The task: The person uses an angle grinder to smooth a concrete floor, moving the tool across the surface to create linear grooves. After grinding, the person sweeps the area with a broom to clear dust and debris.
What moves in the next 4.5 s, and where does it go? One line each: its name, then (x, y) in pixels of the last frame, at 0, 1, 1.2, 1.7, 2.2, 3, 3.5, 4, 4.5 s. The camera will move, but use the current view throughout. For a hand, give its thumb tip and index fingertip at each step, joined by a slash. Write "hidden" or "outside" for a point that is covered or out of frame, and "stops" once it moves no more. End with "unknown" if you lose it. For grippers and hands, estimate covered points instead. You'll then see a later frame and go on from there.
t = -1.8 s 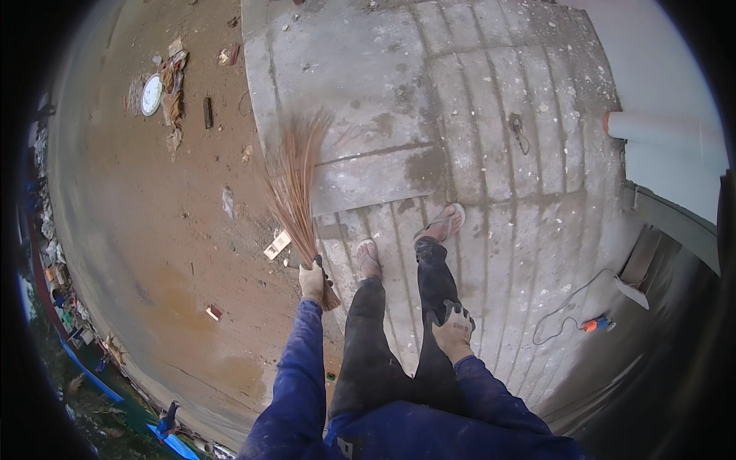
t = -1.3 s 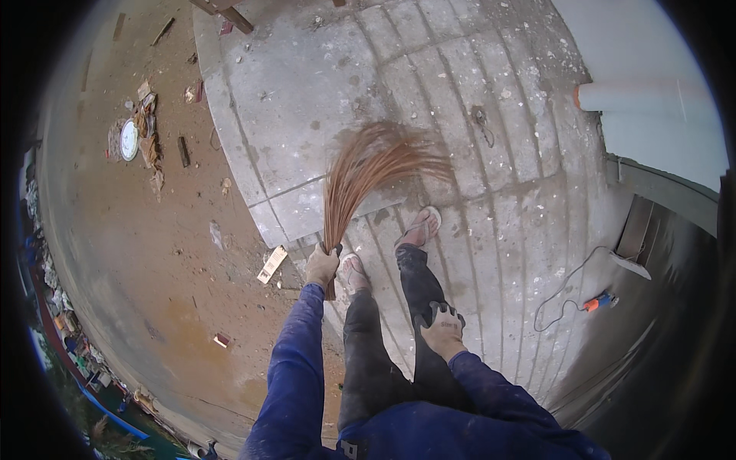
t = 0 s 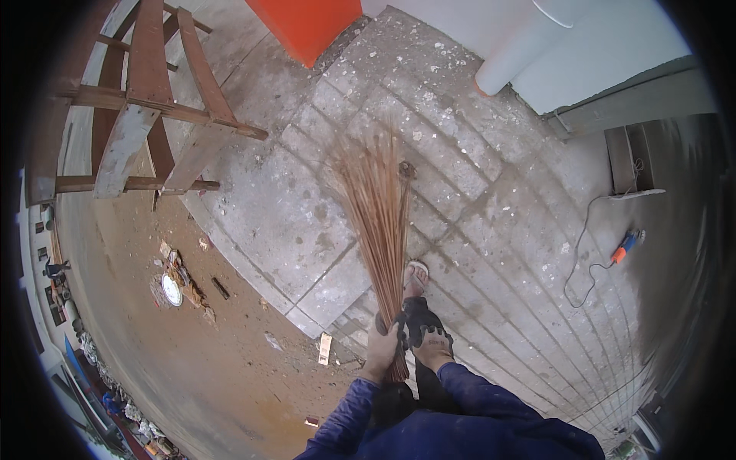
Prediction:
brown stick broom: (383, 247) (450, 202) (354, 124) (352, 103) (369, 115) (332, 155) (382, 123) (419, 147) (343, 207)
left hand: (397, 319)/(389, 306) (381, 253)/(379, 236) (362, 169)/(360, 172) (369, 140)/(365, 151) (396, 139)/(397, 148) (351, 183)/(355, 195) (381, 171)/(382, 175) (418, 211)/(413, 205) (382, 249)/(378, 251)
right hand: (411, 344)/(424, 330) (407, 299)/(427, 293) (414, 278)/(438, 270) (422, 260)/(442, 252) (428, 260)/(448, 251) (435, 260)/(456, 252) (441, 256)/(461, 248) (438, 260)/(458, 251) (434, 260)/(456, 252)

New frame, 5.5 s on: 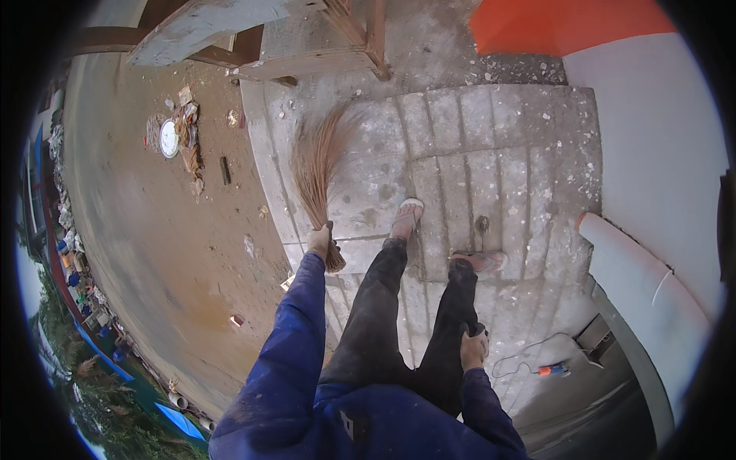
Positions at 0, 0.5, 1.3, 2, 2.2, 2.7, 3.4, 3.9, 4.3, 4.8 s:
brown stick broom: (314, 190) (391, 223) (304, 271) (346, 288) (341, 309) (349, 295) (415, 352) (415, 282) (397, 174) (488, 199)
left hand: (332, 221)/(328, 230) (367, 273)/(363, 272) (322, 290)/(325, 295) (358, 315)/(355, 316) (367, 333)/(364, 330) (368, 322)/(364, 320) (366, 356)/(370, 340) (366, 329)/(370, 312) (394, 213)/(383, 214) (452, 222)/(441, 219)
right hand: (463, 327)/(475, 328) (463, 322)/(477, 316) (450, 345)/(459, 341) (434, 363)/(446, 359) (432, 366)/(441, 362) (429, 372)/(439, 366) (415, 367)/(423, 364) (416, 365)/(420, 362) (418, 350)/(420, 346) (410, 327)/(411, 323)

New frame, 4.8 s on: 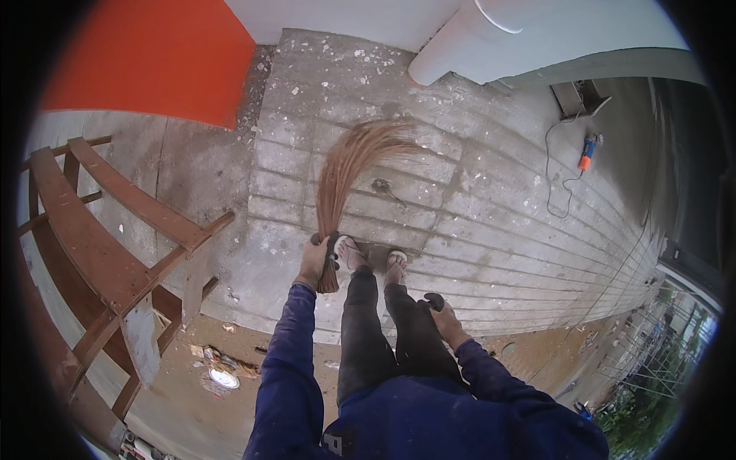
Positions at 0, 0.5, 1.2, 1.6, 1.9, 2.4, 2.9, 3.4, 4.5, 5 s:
brown stick broom: (333, 195) (464, 233) (312, 133) (298, 175) (313, 248) (304, 306) (303, 282) (247, 279) (353, 328) (336, 367)
left hand: (334, 241)/(333, 245) (420, 293)/(417, 278) (342, 175)/(336, 186) (318, 218)/(320, 227) (360, 273)/(361, 276) (329, 304)/(337, 309) (328, 312)/(328, 316) (281, 308)/(268, 308) (304, 343)/(311, 317) (296, 358)/(310, 340)
right hand: (424, 307)/(428, 300) (423, 308)/(436, 293) (436, 283)/(447, 268) (431, 288)/(444, 276) (429, 292)/(444, 279) (438, 292)/(451, 277) (445, 303)/(454, 288) (403, 330)/(413, 323) (341, 382)/(343, 379) (307, 384)/(308, 382)

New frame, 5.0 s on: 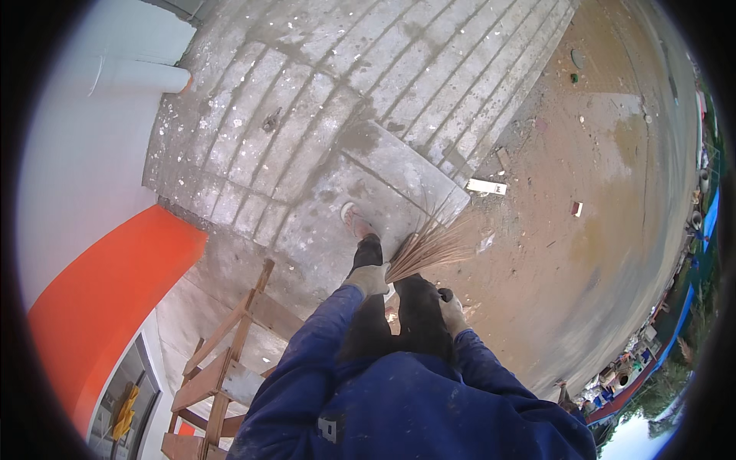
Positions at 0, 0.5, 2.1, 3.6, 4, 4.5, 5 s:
brown stick broom: (420, 255) (424, 259) (339, 95) (381, 73) stops
left hand: (382, 288)/(382, 261) (399, 286)/(397, 264) (372, 151)/(356, 159) (385, 49)/(393, 71) (440, 24)/(446, 45) outside/(400, 20) outside
right hand: (434, 295)/(439, 292) (438, 301)/(440, 298) (523, 116)/(522, 118) outside outside outside outside

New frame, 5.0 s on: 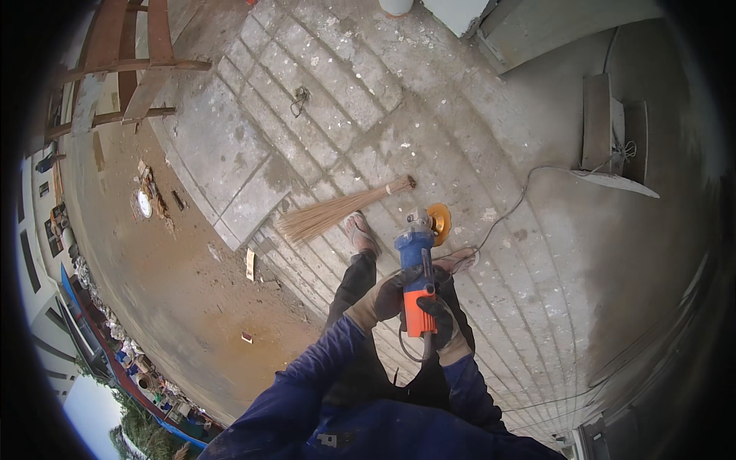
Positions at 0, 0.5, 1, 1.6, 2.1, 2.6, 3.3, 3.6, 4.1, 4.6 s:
blue and orange angle grinder: (417, 270) (299, 219) (332, 201) (368, 134) (305, 57) (226, 39) (284, 33) (294, 50) (320, 91) (315, 144)
left hand: (416, 266)/(433, 272) (359, 242)/(358, 227) (389, 282)/(366, 240) (424, 256)/(397, 229) (305, 184)/(300, 153) (285, 121)/(279, 115) (293, 137)/(295, 136) (264, 235)/(263, 232) (273, 185)/(265, 177) (286, 174)/(272, 153)
right hand: (423, 301)/(412, 294) (361, 252)/(379, 233) (379, 222)/(384, 213) (414, 159)/(410, 159) (359, 66)/(357, 71) (292, 41)/(296, 43) (320, 50)/(329, 35) (329, 69)/(337, 50) (355, 104)/(355, 83) (342, 145)/(338, 133)

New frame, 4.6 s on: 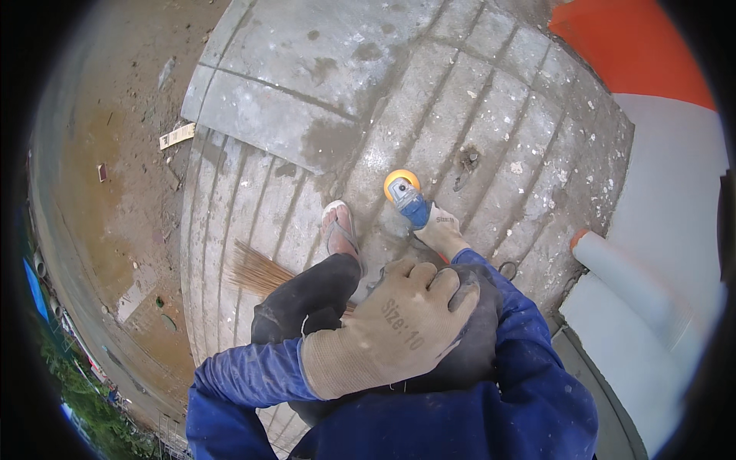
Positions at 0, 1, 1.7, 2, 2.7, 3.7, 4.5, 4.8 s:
blue and orange angle grinder: (417, 213) (405, 166) (379, 211) (376, 185) (412, 139) (496, 217) (534, 191) (532, 187)
left hand: (445, 340)/(467, 299) (425, 345)/(433, 320) (408, 355)/(414, 335) (385, 330)/(383, 302) (381, 343)/(378, 304) (369, 309)/(370, 272) (440, 206)/(434, 164) (568, 211)/(575, 164)
right hand: (416, 227)/(425, 209) (400, 177)/(415, 160) (383, 224)/(387, 201) (373, 204)/(381, 184) (401, 150)/(415, 143) (488, 226)/(502, 215) (521, 195)/(532, 192) (519, 192)/(531, 187)

